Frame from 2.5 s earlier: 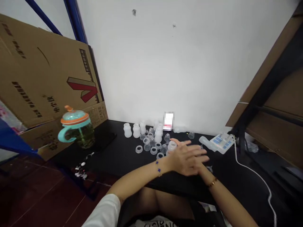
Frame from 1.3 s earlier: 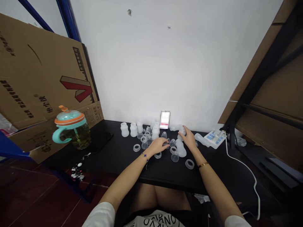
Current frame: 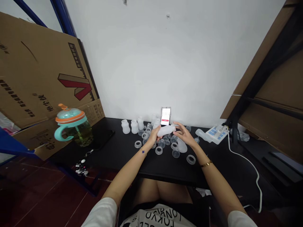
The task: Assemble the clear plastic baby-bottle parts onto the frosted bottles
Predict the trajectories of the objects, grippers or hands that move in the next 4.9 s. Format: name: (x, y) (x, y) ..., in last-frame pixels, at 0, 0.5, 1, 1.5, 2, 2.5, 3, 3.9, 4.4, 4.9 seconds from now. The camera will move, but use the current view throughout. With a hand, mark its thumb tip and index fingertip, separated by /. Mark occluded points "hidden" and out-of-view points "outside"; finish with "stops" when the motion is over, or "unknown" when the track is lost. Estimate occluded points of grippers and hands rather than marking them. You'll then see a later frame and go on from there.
frosted baby bottle: (166, 131) (166, 129) (168, 133) (169, 133) (172, 135) (175, 132) stops
left hand: (161, 125)/(164, 133) (160, 124)/(165, 133) (168, 136)/(166, 128) (169, 136)/(166, 126) (173, 143)/(172, 131) (177, 153)/(175, 132) (172, 143)/(172, 136) (164, 139)/(168, 138) (168, 139)/(170, 137) (169, 138)/(167, 140)
right hand: (174, 132)/(173, 124) (181, 128)/(182, 122) (184, 137)/(182, 132) (179, 131)/(178, 129) (173, 139)/(172, 130) (176, 135)/(175, 131) (173, 143)/(171, 136) (179, 139)/(174, 134) (171, 142)/(172, 143) (170, 140)/(169, 141)

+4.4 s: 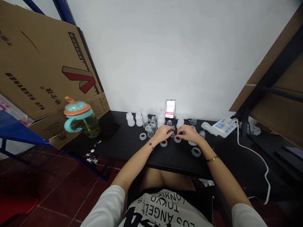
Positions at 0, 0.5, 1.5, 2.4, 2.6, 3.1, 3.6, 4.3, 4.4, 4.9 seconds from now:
clear silicone nipple: (173, 134) (173, 133) hidden hidden hidden hidden (176, 127) (173, 129) stops
left hand: (173, 132)/(175, 130) (174, 131)/(172, 132) (176, 137)/(175, 137) (184, 147)/(178, 145) (184, 147)/(178, 146) (182, 147)/(177, 145) (179, 137)/(177, 136) (175, 131)/(174, 126) stops
right hand: (176, 135)/(177, 135) (175, 132)/(174, 133) (174, 128)/(171, 126) (173, 131)/(171, 131) (173, 132)/(171, 132) (172, 131)/(171, 131) (179, 125)/(179, 125) (176, 128)/(174, 128) (176, 128)/(174, 128) (177, 128)/(174, 126)

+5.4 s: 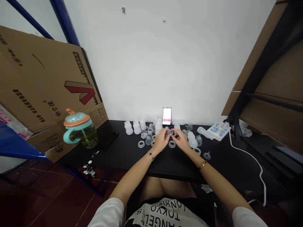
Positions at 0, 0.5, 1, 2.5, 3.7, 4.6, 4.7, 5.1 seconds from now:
clear silicone nipple: (170, 133) (170, 132) (171, 133) (171, 131) (170, 133) (179, 131) stops
left hand: (170, 134)/(170, 131) (170, 133)/(170, 130) (169, 132)/(169, 127) (171, 134)/(170, 129) (169, 134)/(169, 133) (174, 142)/(173, 137) (174, 141)/(171, 137) (168, 135)/(166, 134)
right hand: (172, 135)/(170, 130) (171, 135)/(171, 129) (173, 133)/(171, 131) (174, 132)/(173, 134) (171, 133)/(170, 133) (176, 130)/(175, 129) stops

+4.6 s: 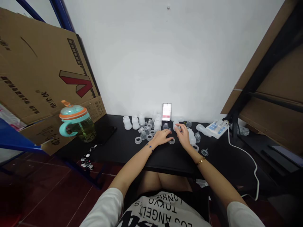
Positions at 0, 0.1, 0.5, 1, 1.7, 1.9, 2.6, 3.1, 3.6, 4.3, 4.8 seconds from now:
clear plastic screw ring: (171, 141) (171, 141) (171, 141) (171, 141) (170, 137) (169, 137) (167, 130) (167, 129) (168, 131) (168, 133) (168, 133)
clear silicone nipple: (178, 128) (178, 128) (179, 129) (178, 129) (179, 129) (178, 130) (174, 132) (172, 134) stops
left hand: (173, 138)/(172, 134) (173, 137)/(170, 133) (167, 131)/(165, 130) (170, 134)/(168, 131) (172, 141)/(171, 137) (172, 140)/(170, 138) (170, 131)/(168, 127) (169, 130)/(168, 125) (170, 132)/(170, 128) (172, 135)/(171, 130) (171, 135)/(171, 132)
right hand: (176, 127)/(175, 125) (176, 127)/(175, 125) (176, 126)/(174, 126) (175, 127)/(175, 126) (174, 128)/(175, 127) (173, 128)/(175, 127) (173, 131)/(174, 128) (170, 132)/(170, 130) (172, 131)/(170, 131) stops

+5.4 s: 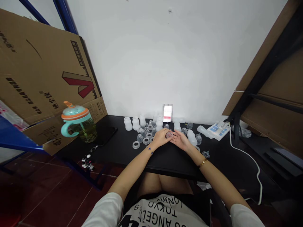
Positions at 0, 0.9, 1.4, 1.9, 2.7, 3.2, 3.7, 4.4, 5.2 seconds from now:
clear plastic screw ring: (169, 135) (169, 133) (167, 129) (168, 130) (169, 135) stops
left hand: (171, 137)/(172, 133) (172, 134)/(172, 130) (168, 129)/(167, 126) (170, 131)/(169, 127) (172, 137)/(172, 133) (172, 137)/(172, 133) (173, 138)/(173, 133) (171, 135)/(171, 134) (171, 134)/(172, 134)

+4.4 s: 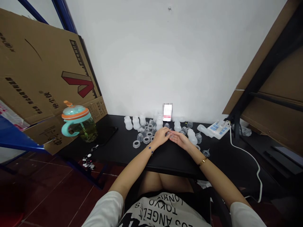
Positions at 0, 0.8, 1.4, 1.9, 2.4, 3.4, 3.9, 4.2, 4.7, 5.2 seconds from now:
clear silicone nipple: (174, 137) (175, 137) (175, 137) (172, 134) (171, 133) (172, 130) stops
left hand: (171, 134)/(172, 133) (172, 133)/(173, 133) (172, 133)/(173, 133) (170, 130)/(172, 130) (170, 129)/(171, 130) stops

